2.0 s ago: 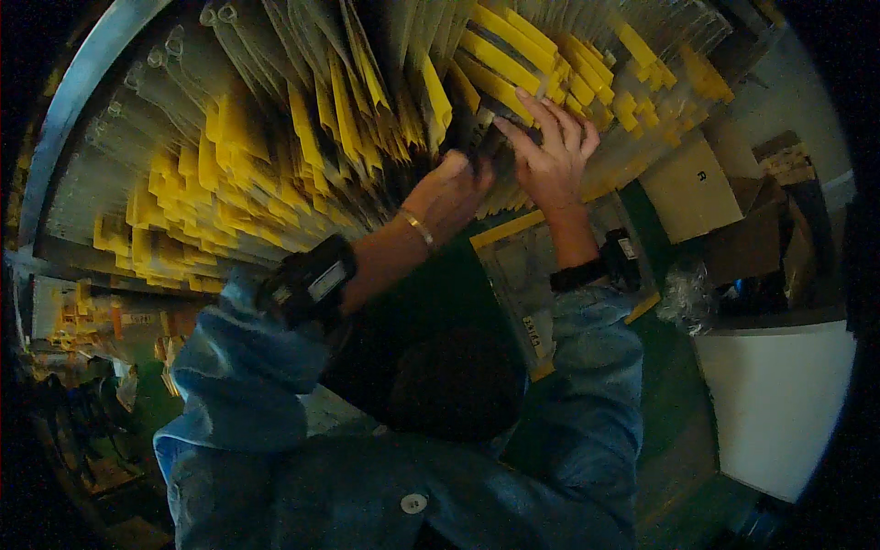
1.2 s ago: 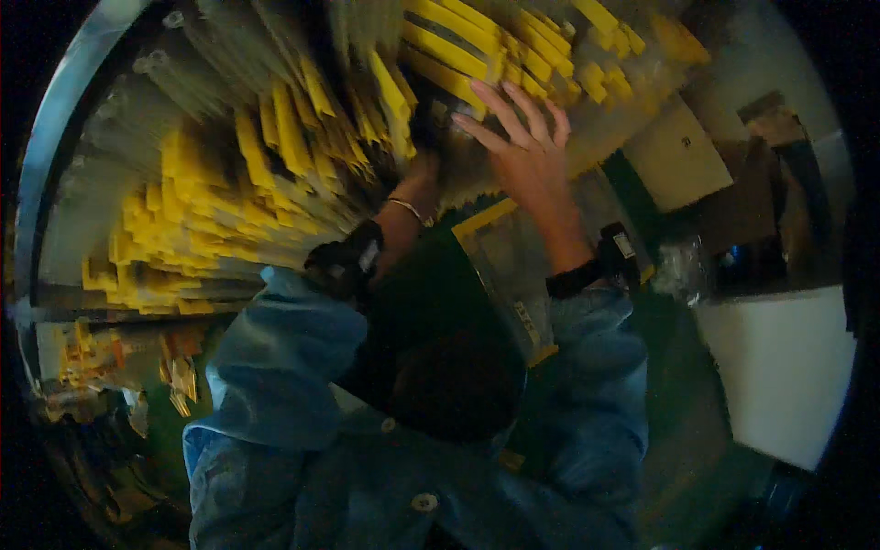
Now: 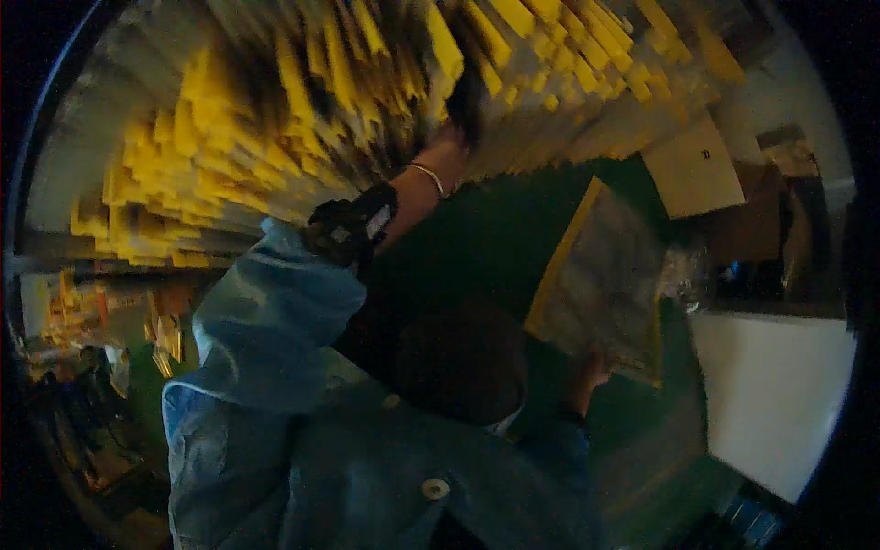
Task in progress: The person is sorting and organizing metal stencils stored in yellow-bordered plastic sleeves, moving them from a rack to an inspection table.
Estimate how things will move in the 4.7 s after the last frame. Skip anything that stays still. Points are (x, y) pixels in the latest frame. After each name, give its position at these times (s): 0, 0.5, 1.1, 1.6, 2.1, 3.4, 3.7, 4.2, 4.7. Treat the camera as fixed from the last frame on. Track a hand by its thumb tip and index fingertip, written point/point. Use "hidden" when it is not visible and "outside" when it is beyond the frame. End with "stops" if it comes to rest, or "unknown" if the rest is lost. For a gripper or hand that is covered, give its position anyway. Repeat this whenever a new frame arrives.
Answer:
yellow-bordered stencil sleeve with curved outlines: (605, 282) (605, 329) (589, 295) (599, 179) (462, 79) hidden hidden hidden hidden
left hand: (459, 159)/(472, 131) (455, 142)/(470, 116) (448, 127)/(461, 125) (469, 130)/(481, 127) (447, 143)/(454, 139) (626, 277)/(636, 280) outside/(688, 544) (654, 532)/(670, 515) (639, 538)/(656, 516)
right hand: (581, 354)/(594, 349) (693, 420)/(694, 414) (700, 400)/(702, 393) (669, 370)/(677, 350) (461, 151)/(467, 150) (692, 207)/(717, 205) outside outside outside

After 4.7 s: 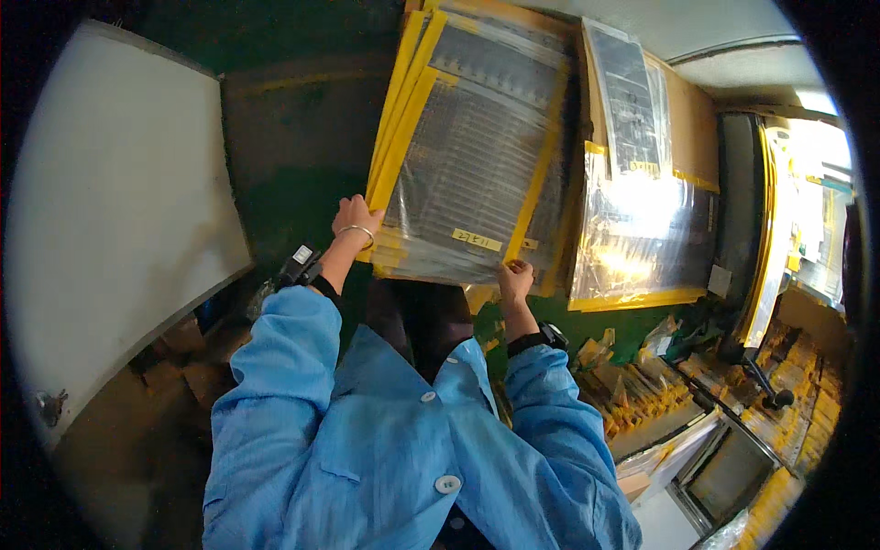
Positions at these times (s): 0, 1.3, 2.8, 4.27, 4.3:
yellow-bordered stencil sleeve with dark grid pattern: (465, 168) (459, 534) outside outside outside
left hand: (382, 212)/(364, 215) (477, 523)/(455, 532) outside outside outside
right hand: (502, 262)/(516, 263) outside outside outside outside

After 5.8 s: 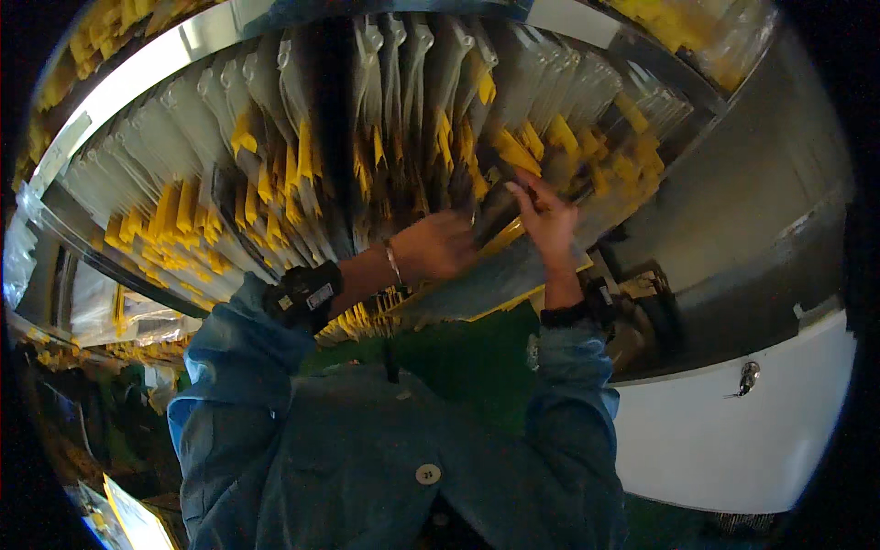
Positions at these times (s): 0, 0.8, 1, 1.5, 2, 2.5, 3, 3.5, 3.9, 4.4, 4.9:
yellow-bordered stencil sleeve with dark grid pattern: (488, 279) (503, 285) (497, 298) (495, 270) (489, 276) (465, 289) (472, 276) (467, 288) (462, 293) (486, 285) (472, 298)
left hand: (454, 259)/(466, 249) (456, 224)/(455, 216) (452, 219)/(457, 211) (454, 225)/(462, 205) (441, 225)/(455, 206) (434, 234)/(440, 221) (434, 232)/(438, 223) (438, 230)/(459, 202) (436, 226)/(463, 205) (428, 231)/(437, 209) (463, 216)/(456, 201)
right hand: (518, 186)/(525, 173) (526, 203)/(523, 190) (504, 206)/(502, 195) (510, 182)/(512, 178) (513, 184)/(516, 180) (466, 204)/(498, 181) (490, 193)/(515, 185) (483, 208)/(487, 193) (477, 213)/(485, 202) (499, 204)/(503, 201) (487, 213)/(488, 197)

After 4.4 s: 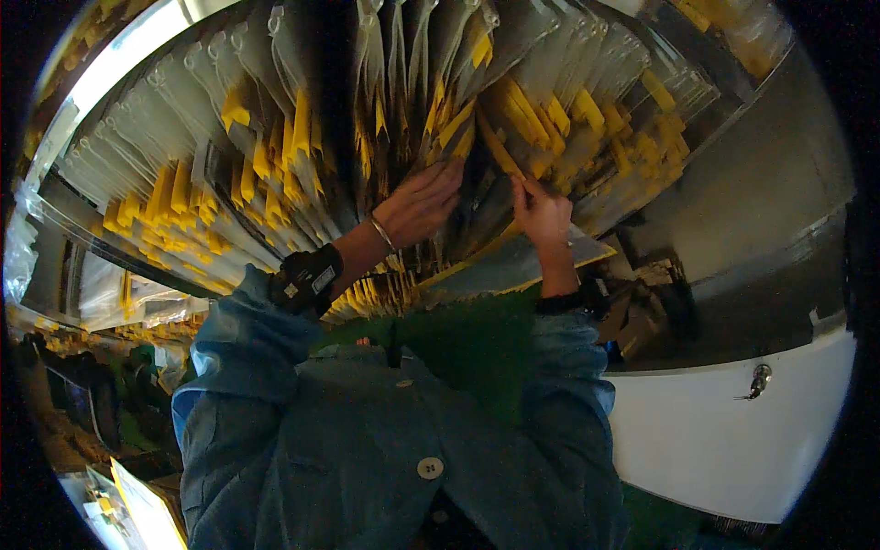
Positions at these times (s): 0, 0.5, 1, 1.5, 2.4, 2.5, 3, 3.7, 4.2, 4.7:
yellow-bordered stencil sleeve with dark grid pattern: (502, 268) (487, 281) (487, 267) (500, 273) (542, 371) (537, 362) (548, 228) (485, 167) hidden hidden
left hand: (441, 209)/(452, 186) (479, 194)/(472, 178) (466, 195)/(465, 180) (478, 238)/(487, 211) (470, 248)/(472, 229) (472, 243)/(473, 225) (457, 235)/(461, 216) (447, 247)/(455, 232) (469, 296)/(480, 275) (477, 444)/(487, 445)
right hand: (518, 183)/(522, 180) (505, 192)/(506, 175) (485, 195)/(505, 170) (497, 200)/(507, 181) (595, 399)/(601, 374) (594, 403)/(603, 388) (588, 321)/(595, 315) (460, 230)/(473, 216) (462, 257)/(468, 246) (423, 497)/(424, 495)

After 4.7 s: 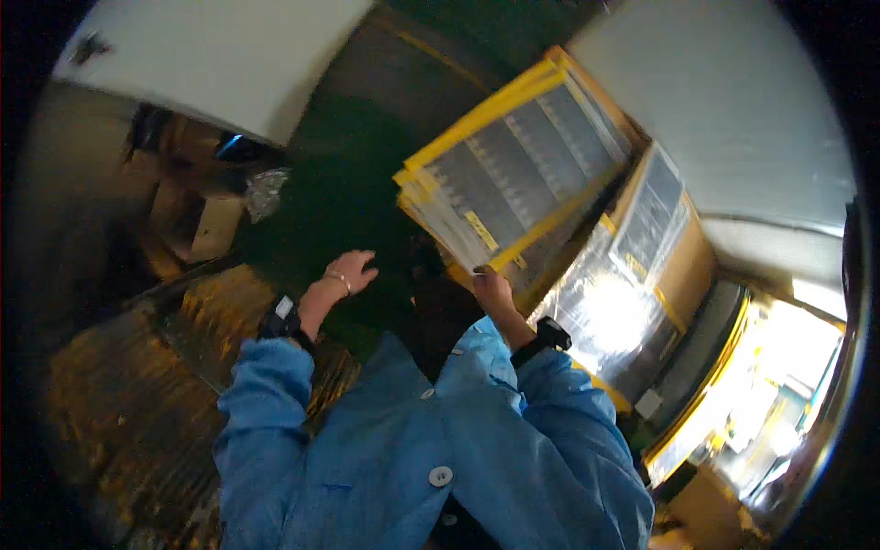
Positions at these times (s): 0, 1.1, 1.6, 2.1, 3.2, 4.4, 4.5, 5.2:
bundle of yellow-bordered stencil sleeves: (516, 172) (539, 165) (578, 151) (545, 170) (536, 171) (544, 161) (545, 161) (553, 155)
left hand: (375, 274)/(372, 253) (504, 150)/(498, 163) (409, 177)/(405, 166) (430, 167)/(423, 173) (445, 175)/(442, 180) (406, 191)/(393, 192) (409, 192)/(395, 194) (478, 136)/(478, 145)
right hand: (477, 277)/(476, 271) (536, 229)/(493, 213) (603, 247)/(600, 231) (559, 222)/(545, 220) (551, 216)/(542, 216) (536, 231)/(527, 226) (538, 231)/(529, 225) (576, 235)/(536, 233)

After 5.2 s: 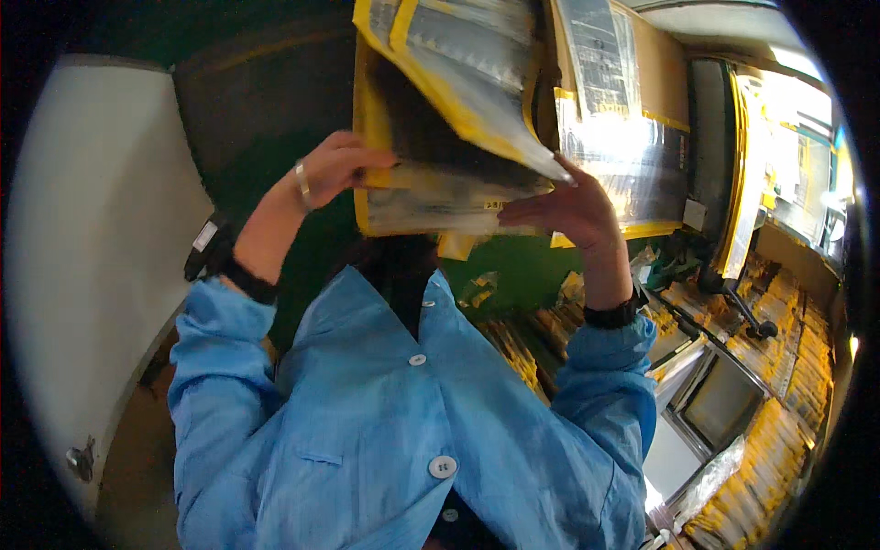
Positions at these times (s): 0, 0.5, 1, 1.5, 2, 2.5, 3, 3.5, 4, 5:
bundle of yellow-bordered stencil sleeves: (465, 76) (456, 79) (474, 72) (468, 70) (451, 104) (455, 107) (422, 174) (602, 148) (765, 244) hidden
yellow-bordered stencil sleeve with trapezoid pattern: hidden hidden (458, 154) (458, 154) (458, 154) (458, 154) (458, 154) (458, 154) (458, 154) (463, 111)
left hand: (385, 155)/(391, 156) (333, 199)/(337, 200) (382, 113)/(411, 109) (368, 209)/(359, 211) (382, 181)/(386, 182) (381, 203)/(381, 193) (323, 159)/(344, 168) (463, 122)/(467, 124) (751, 253)/(750, 225) (350, 206)/(347, 211)
right hand: (554, 161)/(513, 183) (560, 147)/(536, 149) (576, 149)/(557, 146) (564, 136)/(535, 133) (474, 197)/(470, 197) (461, 192)/(452, 191) (456, 274)/(457, 271) (644, 262)/(646, 254) (751, 309)/(748, 298) (569, 235)/(567, 225)

